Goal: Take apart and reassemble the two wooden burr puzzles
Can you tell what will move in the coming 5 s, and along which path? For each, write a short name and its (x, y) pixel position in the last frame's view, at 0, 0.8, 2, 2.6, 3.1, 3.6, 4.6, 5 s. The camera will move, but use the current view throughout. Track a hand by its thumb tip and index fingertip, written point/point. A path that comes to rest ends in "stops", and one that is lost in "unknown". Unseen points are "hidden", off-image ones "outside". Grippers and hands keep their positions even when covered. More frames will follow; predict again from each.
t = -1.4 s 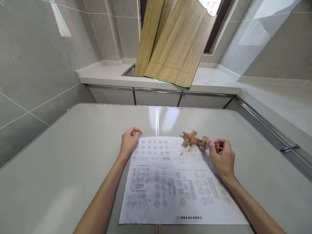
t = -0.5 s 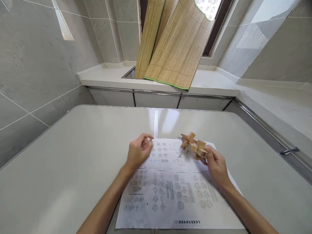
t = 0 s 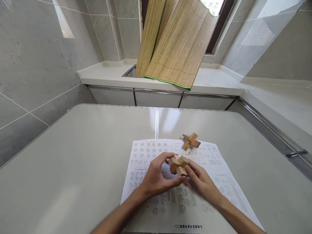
light wooden notched block: (177, 166) (175, 166) (167, 157) (160, 156) (162, 157) (162, 157) (165, 156) (167, 162)
light wooden notched block: (176, 166) (170, 168) (173, 162) (173, 159) (171, 158) (154, 145) (159, 159) (162, 167)
light wooden notched block: (182, 162) (178, 163) (182, 157) (180, 155) (180, 156) (177, 155) (174, 158) (172, 161)
left hand: (186, 180)/(180, 159) (184, 181)/(177, 156) (173, 169)/(170, 152) (164, 157)/(165, 149) (170, 162)/(169, 161) (153, 150)/(151, 152) (167, 166)/(165, 147) (173, 174)/(174, 152)
right hand: (184, 166)/(179, 171) (178, 169)/(177, 169) (185, 161)/(180, 157) (183, 160)/(180, 157) (183, 162)/(178, 159) (182, 163)/(182, 161) (179, 166)/(182, 167) (177, 171)/(175, 167)

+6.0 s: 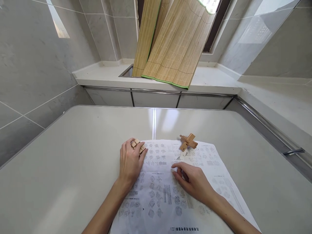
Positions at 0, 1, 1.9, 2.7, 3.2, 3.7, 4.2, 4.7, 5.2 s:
brown wooden slat with notched slot: (189, 140) (189, 140) (189, 140) (190, 140) (176, 160) (175, 172) (174, 173) (171, 176) (166, 163)
brown wooden slat with notched slot: (189, 142) (189, 142) (190, 142) (191, 142) (171, 160) (169, 172) (168, 171) (166, 174) (170, 176)
brown wooden slat with closed slot: (186, 144) (186, 144) (186, 144) (188, 144) (175, 163) (174, 174) (174, 173) (171, 168) (172, 186)
left hand: (146, 149)/(145, 143) (169, 175)/(165, 180) (169, 175)/(164, 180) (169, 175)/(164, 181) (177, 184)/(166, 147) (177, 189)/(175, 156) (180, 196)/(173, 152) (178, 187)/(169, 151) (171, 175)/(163, 146)
right hand: (176, 172)/(173, 171) (176, 170)/(173, 173) (196, 147)/(194, 157) (196, 146)/(195, 155) (186, 158)/(187, 171) (182, 167)/(187, 181) (180, 169)/(186, 184) (179, 173)/(186, 187) (176, 177)/(186, 190)

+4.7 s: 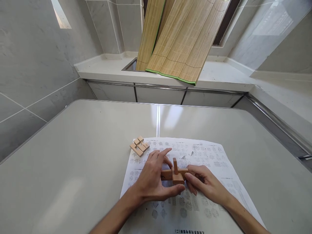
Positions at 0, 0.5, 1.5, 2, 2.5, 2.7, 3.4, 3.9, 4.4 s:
brown wooden slat with notched slot: (177, 177) (172, 164) (165, 161) (161, 154) stops
brown wooden slat with notched slot: (171, 174) (174, 177) (184, 163) (183, 163) (183, 172) (186, 177) (186, 172) (179, 159) (175, 163)
brown wooden slat with closed slot: (176, 168) (177, 187) (191, 164) (190, 164) (189, 174) (191, 180) (204, 175) (204, 161) (190, 166)
left hand: (184, 189)/(174, 150) (176, 176)/(168, 144) (171, 172)/(170, 161) (160, 162)/(167, 154) (176, 168)/(174, 175) (178, 170)/(175, 178) (177, 166)/(175, 176) (169, 159)/(167, 166) (172, 168)/(166, 174)
right hand: (185, 174)/(191, 189) (181, 178)/(192, 192) (197, 160)/(203, 177) (197, 160)/(203, 176) (199, 170)/(185, 165) (207, 183)/(181, 170) (203, 171)/(194, 167) (203, 156)/(197, 148) (189, 163)/(189, 154)

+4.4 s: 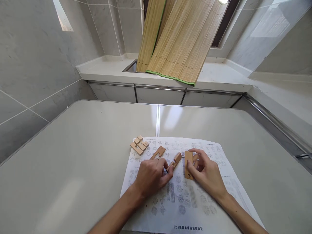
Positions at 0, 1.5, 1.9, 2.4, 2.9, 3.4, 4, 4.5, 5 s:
brown wooden slat with notched slot: (158, 153) (152, 144) (148, 150) stops
brown wooden slat with notched slot: (175, 162) hidden (152, 156) stops
brown wooden slat with closed slot: (189, 164) hidden (158, 162) stops
left hand: (171, 166)/(166, 172) (164, 164)/(169, 159) (139, 201)/(135, 204) (132, 200)/(128, 210) unknown
right hand: (188, 161)/(188, 153) (182, 169)/(177, 163) (183, 172)/(177, 172) (181, 172)/(175, 172) (182, 175)/(176, 178) (185, 178)/(178, 179) (188, 191)/(179, 188) (216, 229)/(209, 220) (219, 226)/(211, 219)

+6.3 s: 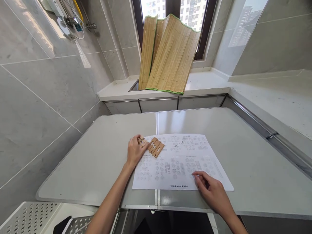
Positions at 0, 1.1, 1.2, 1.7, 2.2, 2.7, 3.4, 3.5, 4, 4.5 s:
light wooden notched block: (141, 142) (172, 181) (172, 181) (172, 181) (172, 181) (172, 181) (172, 181) (172, 181) (172, 181) (172, 187)
light wooden notched block: (139, 144) (166, 185) (165, 184) (164, 182) (164, 184) (165, 183) (170, 190) (170, 190) (170, 191) (164, 184)
light wooden notched block: (144, 140) (179, 181) (179, 181) (188, 174) (182, 173) (180, 176) (170, 186) (171, 186) (170, 184) (166, 179)
left hand: (150, 144)/(142, 137) (176, 202)/(166, 174) (174, 200)/(164, 173) (171, 195)/(161, 171) (171, 198)/(162, 173) (172, 196)/(163, 172) (176, 206)/(169, 177) (176, 207)/(169, 178) (176, 208)/(169, 179) (170, 198)/(162, 175)
right hand: (196, 177)/(193, 178) (181, 194)/(182, 183) (180, 193)/(182, 186) (187, 185)/(189, 181) (183, 182)/(182, 173) (183, 180)/(182, 174) (176, 190)/(172, 185) (176, 190)/(172, 185) (176, 191)/(174, 184) (172, 194)/(174, 187)

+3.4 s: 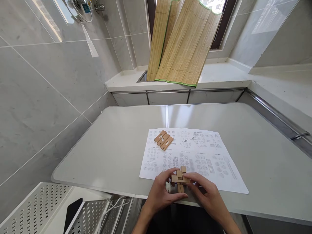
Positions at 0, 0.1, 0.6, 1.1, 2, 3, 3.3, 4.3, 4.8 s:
light wooden notched block: (183, 170) (183, 170) (183, 170) (183, 180) (184, 185) (184, 190) (182, 189) (189, 180) (221, 139)
light wooden notched block: (180, 182) (180, 183) (179, 184) (170, 181) (176, 189) (182, 196) (181, 194) (189, 184) (222, 140)
light wooden notched block: (180, 179) (180, 179) (178, 178) (171, 176) (175, 184) (182, 190) (179, 188) (191, 180) (223, 137)
left hand: (188, 198)/(180, 170) (189, 200)/(180, 170) (189, 200)/(180, 172) (181, 190)/(172, 167) (186, 198)/(177, 172) (192, 204)/(185, 177) (190, 204)/(181, 173) (188, 203)/(179, 168) (183, 194)/(182, 180)
right hand: (188, 183)/(183, 178) (188, 183)/(183, 178) (187, 184)/(185, 177) (183, 186)/(184, 179) (189, 189)/(186, 181) (190, 193)/(186, 184) (194, 188)/(189, 177) (198, 181)/(196, 181) (228, 140)/(229, 143)

